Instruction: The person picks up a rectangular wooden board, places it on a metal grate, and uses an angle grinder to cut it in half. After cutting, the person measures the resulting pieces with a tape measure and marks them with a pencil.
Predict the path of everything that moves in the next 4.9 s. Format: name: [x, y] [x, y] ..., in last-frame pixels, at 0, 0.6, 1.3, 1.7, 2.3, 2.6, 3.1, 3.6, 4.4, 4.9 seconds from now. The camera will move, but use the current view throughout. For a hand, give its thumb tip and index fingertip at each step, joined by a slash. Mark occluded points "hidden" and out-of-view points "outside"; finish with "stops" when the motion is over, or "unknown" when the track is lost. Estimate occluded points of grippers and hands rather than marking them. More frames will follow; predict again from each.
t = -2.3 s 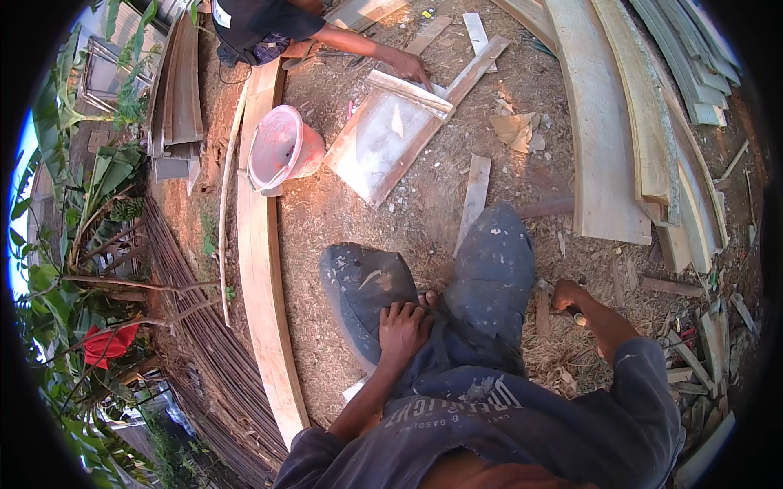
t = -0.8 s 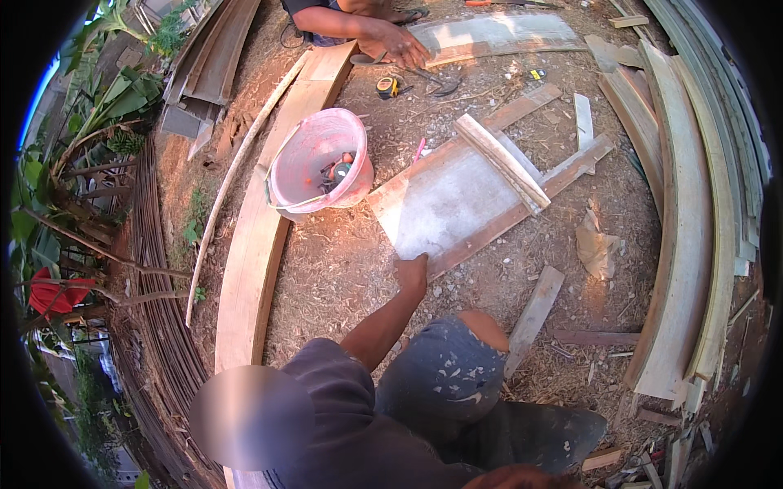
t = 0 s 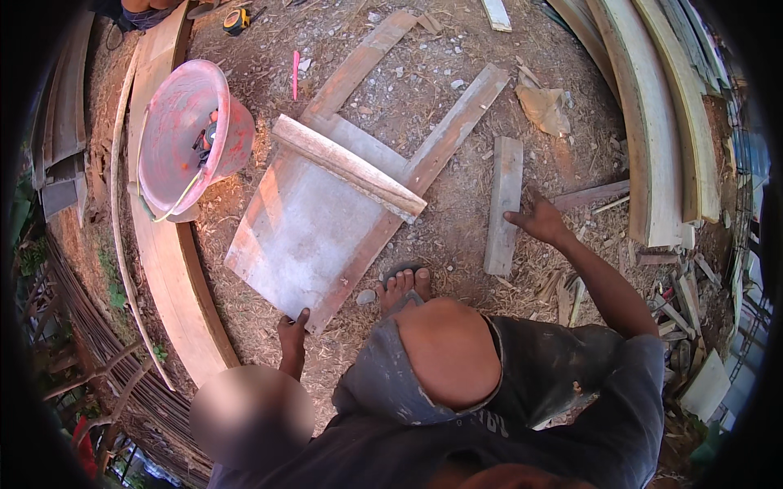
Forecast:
green tape measure: [210, 131] [210, 131] [210, 131] [210, 131] [220, 130] [186, 120] [360, 176] [402, 171] [406, 203] [415, 202]
pale wooden batten: [349, 166] [349, 166] [342, 172] [335, 181] [337, 164] [337, 161] [327, 155] stops
plywood panel with two rails: [328, 218] [338, 227] [317, 222] [306, 224] stops
short grey scrap plank: [503, 205] [552, 182] [548, 145] stops
left hand: [308, 308]/[303, 313] [318, 315]/[304, 329] [315, 312]/[302, 328] [280, 238]/[272, 241] [221, 143]/[223, 126] [186, 123]/[174, 127] [360, 182]/[348, 180] [356, 176]/[349, 167] [391, 202]/[384, 192] [387, 208]/[374, 213]
right hand: [506, 219]/[527, 191] [541, 206]/[565, 168] [359, 183]/[372, 133] [366, 195]/[378, 146] [376, 204]/[385, 150] [374, 203]/[382, 151] [361, 195]/[361, 175] [396, 172]/[395, 154] [382, 204]/[392, 197] [403, 214]/[405, 203]

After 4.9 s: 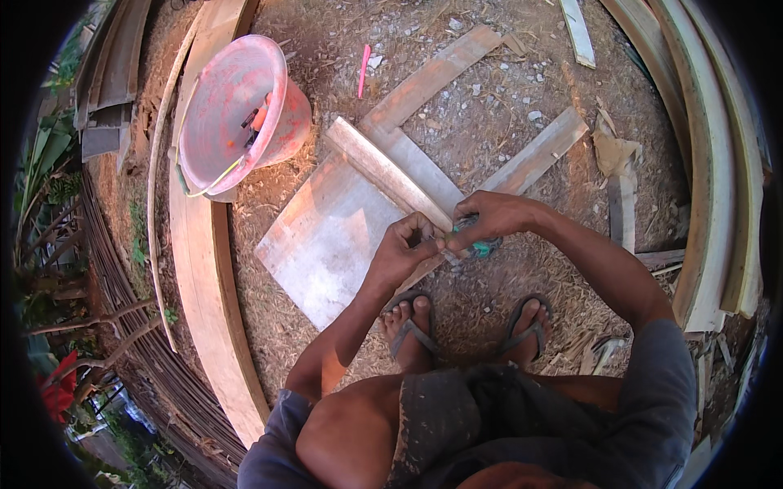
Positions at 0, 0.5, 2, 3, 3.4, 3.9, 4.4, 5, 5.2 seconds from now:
green tape measure: [471, 235] [499, 135] [458, 113] hidden hidden [394, 138] [441, 116] stops
pale wooden batten: [391, 183] [401, 187] [402, 176] [403, 195] [406, 195] [403, 192] [385, 170] [332, 175] [338, 157]
left hand: [441, 237]/[426, 238] [401, 162]/[353, 150] [395, 163]/[360, 138] [378, 143]/[338, 126] [373, 142]/[338, 126] [375, 143]/[342, 126] [379, 148]/[344, 130] [393, 151]/[357, 127] [390, 151]/[355, 127]
right hand: [456, 246]/[460, 231] [490, 139]/[489, 137] [439, 117]/[436, 113] [437, 112]/[434, 112] [436, 111]/[432, 111] [436, 111]/[435, 112] [435, 121]/[435, 114] [448, 126]/[445, 120] [441, 122]/[443, 116]

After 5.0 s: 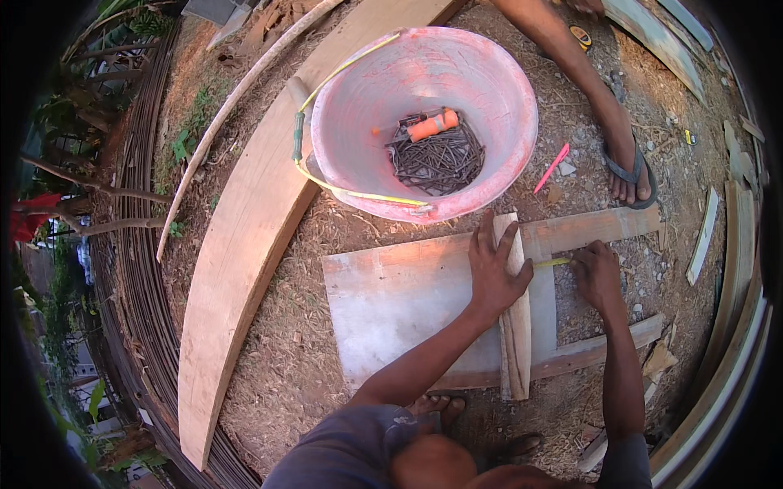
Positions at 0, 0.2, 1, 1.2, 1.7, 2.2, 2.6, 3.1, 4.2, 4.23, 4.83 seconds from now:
green tape measure: [585, 260] [583, 262] [530, 251] [530, 252] [536, 251] [546, 248] [544, 251] [535, 250] [558, 251] stops
pale wooden batten: [514, 308] [514, 307] [502, 320] [502, 319] [504, 319] [503, 319] [504, 319] [502, 320] [506, 312] stops
left hand: [525, 263]/[513, 222] [522, 262]/[512, 220] [506, 245]/[497, 209] [507, 245]/[498, 209] [507, 247]/[498, 210] [507, 247]/[493, 211] [511, 246]/[481, 199] [513, 247]/[480, 199] [517, 248]/[501, 215] stops
right hand: [575, 268]/[576, 260] [574, 262]/[577, 256] [572, 253]/[574, 254] stops

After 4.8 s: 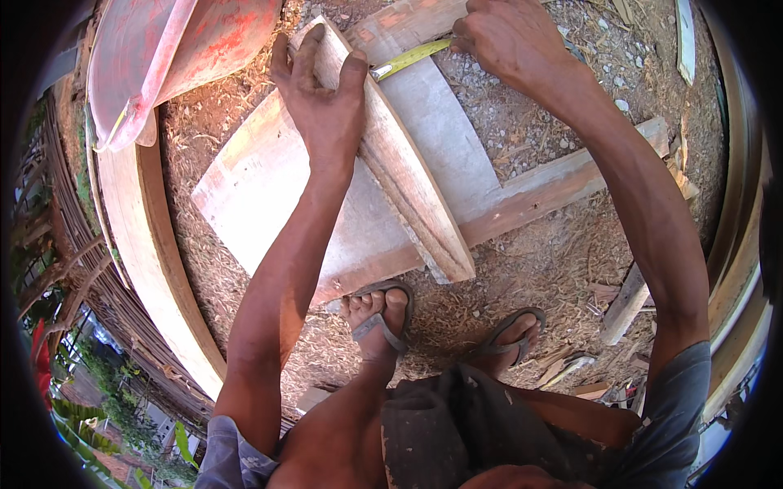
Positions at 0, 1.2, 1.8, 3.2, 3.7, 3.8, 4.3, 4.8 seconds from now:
green tape measure: [453, 42] [455, 43] [530, 96] [540, 185] [525, 172] stops
pale wooden batten: [395, 152] [397, 150] [397, 158] [396, 163] [400, 169] stops
left hand: [364, 57]/[323, 34] [365, 59]/[324, 32] [362, 54]/[319, 21] [338, 45]/[288, 24] [340, 51]/[302, 26] [341, 54]/[303, 26] [349, 58]/[289, 34] [435, 153]/[344, 108]
right hand: [469, 39]/[482, 45] [471, 38]/[482, 45] [536, 97]/[545, 97] [532, 165]/[540, 164] [520, 170]/[538, 163] stops

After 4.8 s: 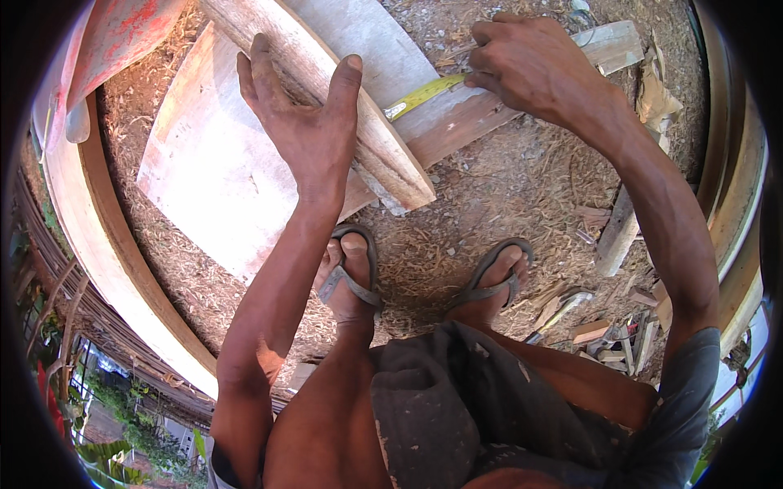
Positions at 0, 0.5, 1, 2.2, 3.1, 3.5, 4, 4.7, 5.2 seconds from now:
right hand: [471, 78]/[491, 65] [483, 72]/[494, 70] [478, 79]/[494, 67] [480, 76]/[496, 65] [498, 72]/[503, 72] [491, 71]/[493, 68] [485, 63]/[498, 68] [483, 59]/[500, 70] [484, 56]/[496, 65]

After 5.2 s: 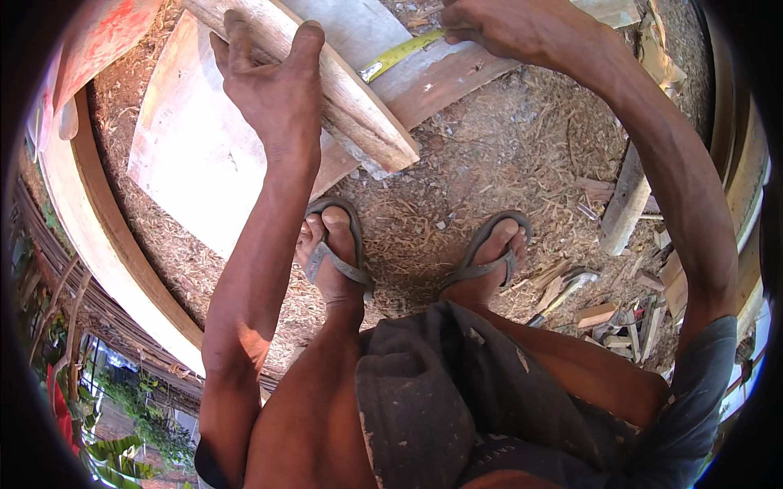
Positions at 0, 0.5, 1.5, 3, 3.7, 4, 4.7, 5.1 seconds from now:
green tape measure: [459, 32] [457, 31] [465, 36] [489, 49] [500, 50] [502, 49] [514, 12] outside
pale wooden batten: [308, 62] [306, 64] [298, 55] [305, 63] [307, 65] [310, 64] [294, 51] [289, 41]
left hand: [322, 23]/[237, 18] [318, 30]/[235, 22] [323, 33]/[244, 18] [315, 28]/[237, 22] [320, 27]/[240, 19] [320, 26]/[241, 17] [327, 28]/[242, 19] [333, 39]/[245, 11]
right hand: [462, 17]/[476, 25] [461, 21]/[471, 25] [464, 26]/[474, 34] [462, 29]/[474, 28] [464, 27]/[471, 27] [469, 29]/[473, 27] outside outside

